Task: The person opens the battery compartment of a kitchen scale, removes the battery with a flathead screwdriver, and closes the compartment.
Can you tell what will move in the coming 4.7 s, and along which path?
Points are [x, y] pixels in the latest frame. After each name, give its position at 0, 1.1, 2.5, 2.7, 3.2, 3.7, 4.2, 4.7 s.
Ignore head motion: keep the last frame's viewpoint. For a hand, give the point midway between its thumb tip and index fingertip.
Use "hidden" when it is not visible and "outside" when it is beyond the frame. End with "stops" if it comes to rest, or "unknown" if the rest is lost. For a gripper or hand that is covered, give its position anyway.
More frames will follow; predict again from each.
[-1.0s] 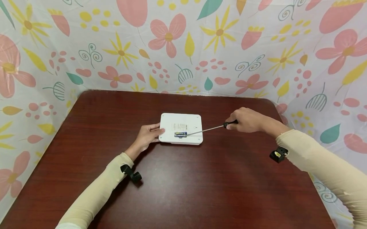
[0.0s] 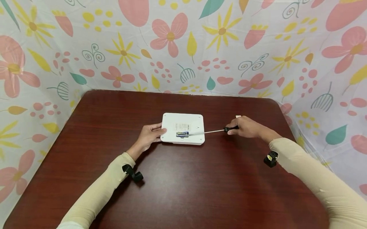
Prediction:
screwdriver with black and yellow handle: [220, 130] [239, 116] [239, 131] stops
left hand: [172, 127] [172, 127] [172, 127] [172, 127] [172, 127] [171, 127] [152, 113] [149, 118]
right hand: [232, 131] [250, 123] [248, 139] [248, 139] [248, 139] [252, 132] [245, 121] [222, 125]

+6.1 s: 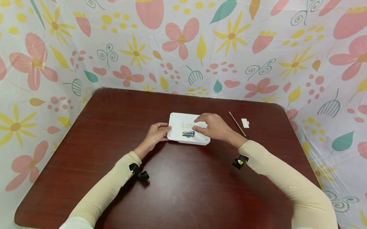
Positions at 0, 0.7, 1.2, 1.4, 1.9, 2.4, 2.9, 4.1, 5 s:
small blue battery: [189, 132] [189, 132] [189, 132] [189, 132] [189, 133] [188, 133] [188, 132] [225, 119] [224, 120]
right hand: [199, 125] [197, 128] [198, 131] [198, 133] [198, 134] [198, 133] [198, 133] [234, 120] [232, 122]

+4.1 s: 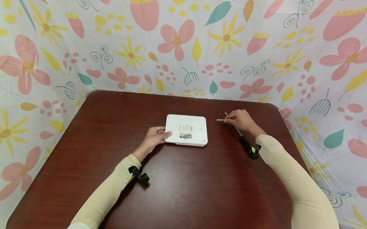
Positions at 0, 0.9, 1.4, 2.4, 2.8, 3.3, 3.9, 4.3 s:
right hand: [230, 121] [228, 123] [228, 119] [194, 133] [190, 137] [190, 136] [191, 137] [194, 137]

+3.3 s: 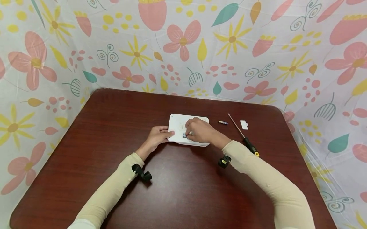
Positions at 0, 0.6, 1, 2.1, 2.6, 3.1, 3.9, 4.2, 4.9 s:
small blue battery: [186, 136] [186, 136] [186, 136] [194, 128] [217, 123] [222, 125] stops
right hand: [193, 137] [195, 138] [197, 137] [200, 129] [223, 125] [229, 127] [229, 128] [232, 127] [244, 126]

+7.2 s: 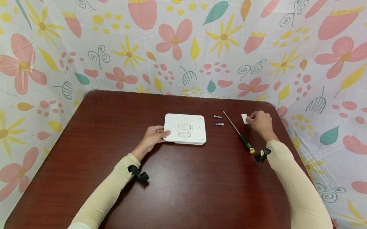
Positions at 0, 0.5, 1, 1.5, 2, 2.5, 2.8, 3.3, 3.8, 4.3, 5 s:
white battery cover: [245, 118] [239, 117] [227, 117] [212, 122] [198, 123] [188, 129] [185, 133] stops
right hand: [255, 121] [246, 114] [235, 115] [220, 120] [204, 123] [195, 129] [193, 133] [191, 136] [190, 136] [190, 137] [193, 139]

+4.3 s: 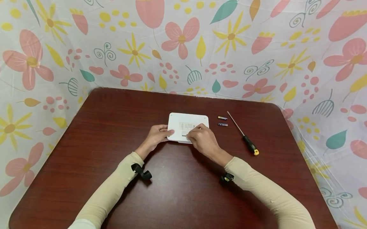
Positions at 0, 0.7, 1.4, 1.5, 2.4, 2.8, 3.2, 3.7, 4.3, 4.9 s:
white kitchen scale: [188, 128] [188, 128] [188, 128] [188, 128] [189, 129] [189, 127] [189, 124] [189, 122] [191, 122] [192, 129]
right hand: [194, 137] [197, 139] [214, 127] [214, 128] [212, 134] [212, 133] [214, 131] [216, 130] [217, 131] [220, 134]

